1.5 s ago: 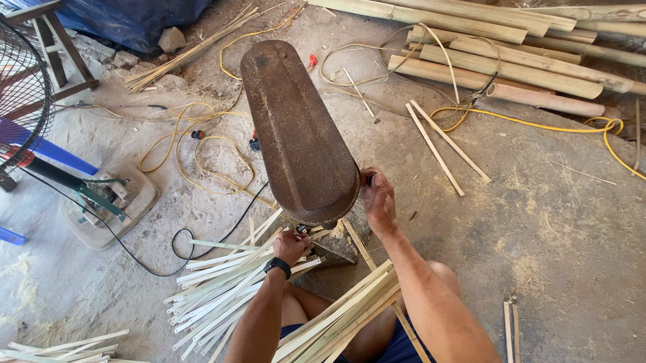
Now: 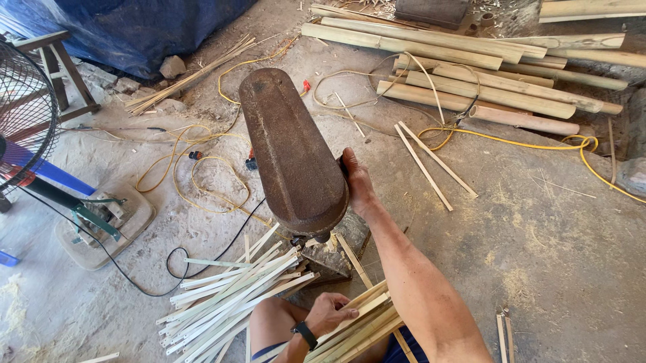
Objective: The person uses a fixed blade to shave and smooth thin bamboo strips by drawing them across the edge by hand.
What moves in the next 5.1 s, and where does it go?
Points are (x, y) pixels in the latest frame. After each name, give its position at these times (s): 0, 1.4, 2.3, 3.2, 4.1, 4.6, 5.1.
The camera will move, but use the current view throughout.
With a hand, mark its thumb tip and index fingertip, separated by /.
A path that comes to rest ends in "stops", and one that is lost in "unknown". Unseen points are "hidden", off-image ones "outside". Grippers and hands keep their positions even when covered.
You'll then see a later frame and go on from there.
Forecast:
drill press feed lever with black knob: (342, 163) (350, 157) (366, 189) (348, 150) (348, 152) (356, 172) (363, 183)
thin bamboo strip: (353, 305) (285, 254) (286, 254) hidden hidden hidden hidden
thin bamboo strip: hidden hidden hidden (318, 294) (287, 254) stops
left hand: (357, 311)/(351, 307) (306, 249)/(304, 248) (306, 246)/(303, 245) (338, 270)/(335, 267) (307, 245)/(301, 247) stops
right hand: (349, 151)/(340, 174) (359, 151)/(345, 174) (374, 184)/(356, 186) (355, 142)/(333, 159) (355, 145)/(336, 164) (366, 170)/(348, 184) (372, 181)/(354, 186)

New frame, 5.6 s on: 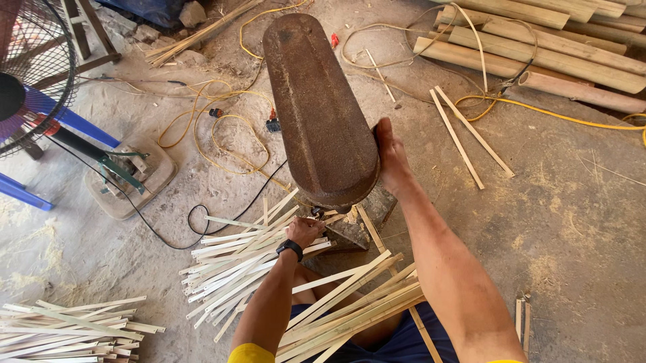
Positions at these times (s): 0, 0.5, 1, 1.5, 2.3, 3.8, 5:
drill press feed lever with black knob: (376, 131) (373, 124) (371, 126) (373, 127) (380, 152) (374, 124) (374, 126)
thin bamboo strip: (328, 279) (325, 276) (305, 247) (292, 234) (298, 229) hidden hidden
left hand: (324, 223)/(319, 225) (345, 263)/(341, 259) (328, 240)/(328, 235) (310, 228)/(309, 226) (319, 223)/(314, 223) (298, 228)/(288, 217) (326, 239)/(327, 235)
right hand: (384, 123)/(367, 150) (383, 117)/(358, 141) (382, 120)/(361, 145) (383, 122)/(367, 145) (393, 148)/(371, 163) (385, 114)/(368, 119) (385, 117)/(359, 133)

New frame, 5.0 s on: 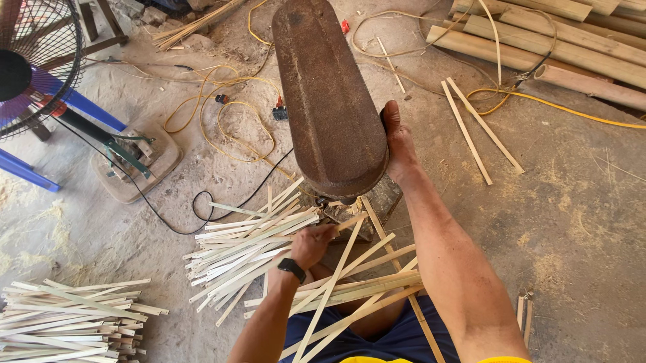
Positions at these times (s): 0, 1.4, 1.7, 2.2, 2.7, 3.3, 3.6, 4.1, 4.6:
drill press feed lever with black knob: (384, 116) (387, 125) (393, 139) (396, 150) (398, 159) (383, 112) (383, 114) (380, 116) (385, 120)
thin bamboo strip: (308, 241) (298, 219) (299, 218) (303, 218) (305, 218) hidden hidden hidden hidden
thin bamboo strip: (329, 289) (329, 289) (329, 289) (329, 289) (329, 289) (329, 289) (331, 259) (304, 224) (307, 222)
left hand: (331, 231)/(333, 227) (322, 213)/(317, 214) (322, 211)/(318, 213) (328, 211)/(317, 213) (329, 212)/(318, 219) (323, 216)/(311, 208) (353, 233)/(356, 231) (326, 214)/(325, 212) (330, 213)/(326, 213)
right hand: (396, 107)/(367, 124) (399, 120)/(381, 144) (405, 138)/(381, 153) (407, 146)/(383, 156) (409, 155)/(383, 157) (393, 106)/(366, 129) (394, 105)/(368, 123) (389, 110)/(376, 138) (396, 116)/(377, 141)

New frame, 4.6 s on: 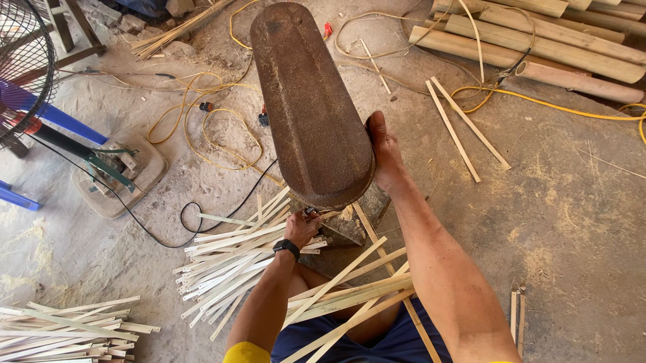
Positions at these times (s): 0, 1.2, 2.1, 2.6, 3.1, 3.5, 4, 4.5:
drill press feed lever with black knob: (368, 124) (382, 158) (367, 118) (367, 122) (367, 121) (377, 142) (383, 153) (387, 165)
thin bamboo strip: (336, 279) (336, 279) (336, 272) (294, 237) (295, 230) stops
left hand: (320, 218)/(316, 218) (319, 217)/(315, 219) (359, 257)/(357, 256) (315, 225)/(312, 220) (319, 221)/(316, 216) stops
right hand: (380, 120)/(363, 145) (391, 154)/(367, 162) (376, 113)/(353, 138) (376, 116)/(352, 139) (378, 116)/(352, 139) (387, 141)/(369, 159) (391, 153)/(366, 159) (395, 162)/(373, 160)

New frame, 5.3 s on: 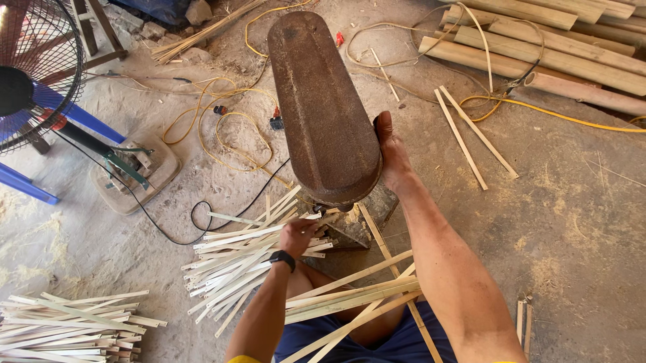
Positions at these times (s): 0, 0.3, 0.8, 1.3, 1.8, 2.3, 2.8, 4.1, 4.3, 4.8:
drill press feed lever with black knob: (376, 123) (377, 122) (377, 123) (378, 122) (377, 125) (388, 149) (395, 161) (375, 125) stops
thin bamboo strip: (351, 277) (351, 277) (309, 246) (298, 224) (297, 226) (295, 227) (296, 228) hidden hidden hidden
thin bamboo strip: hidden hidden hidden hidden hidden hidden hidden (347, 295) (345, 285) (304, 248)
left hand: (313, 222)/(313, 220) (353, 253)/(352, 250) (330, 239)/(331, 239) (316, 222)/(311, 221) (317, 221)/(314, 220) (316, 221)/(312, 220) (316, 220)/(313, 220) (382, 292)/(379, 283) (369, 278)/(371, 272) (323, 239)/(326, 234)
right hand: (388, 117)/(361, 137) (388, 117)/(360, 137) (386, 119)/(362, 142) (388, 119)/(363, 146) (387, 122)/(364, 147) (394, 150)/(375, 162) (401, 162)/(380, 162) (386, 123)/(360, 142) (386, 124)/(361, 142) (386, 125)/(363, 148)

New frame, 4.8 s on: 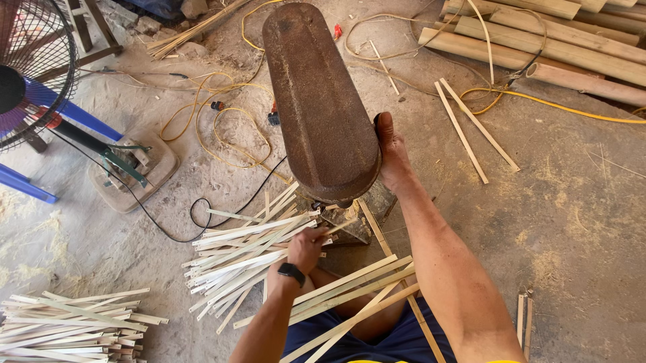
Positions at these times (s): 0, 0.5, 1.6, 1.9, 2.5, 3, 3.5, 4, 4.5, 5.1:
drill press feed lever with black knob: (378, 121) (379, 122) (390, 146) (393, 152) (396, 170) (374, 119) (375, 117) (376, 119) (376, 120) (388, 144)
thin bamboo strip: (303, 245) (300, 227) (301, 225) (301, 226) (302, 224) (291, 222) (254, 228) stops
thin bamboo strip: (323, 289) (323, 289) (323, 289) (323, 289) (323, 289) (323, 289) (323, 287) (308, 238) (302, 227) (302, 226)
left hand: (323, 235)/(325, 231) (321, 218)/(320, 214) (321, 216)/(320, 212) (321, 216)/(320, 212) (321, 217)/(321, 213) (319, 219)/(318, 215) (356, 262)/(360, 263) (327, 228)/(327, 224) (322, 218)/(323, 215) (323, 218)/(323, 215)
right hand: (387, 120)/(363, 144) (388, 123)/(366, 145) (393, 149)/(375, 157) (397, 155)/(377, 155) (401, 172)/(375, 164) (386, 114)/(364, 129) (385, 117)/(358, 134) (386, 119)/(359, 138) (385, 121)/(362, 145) (392, 149)/(373, 160)

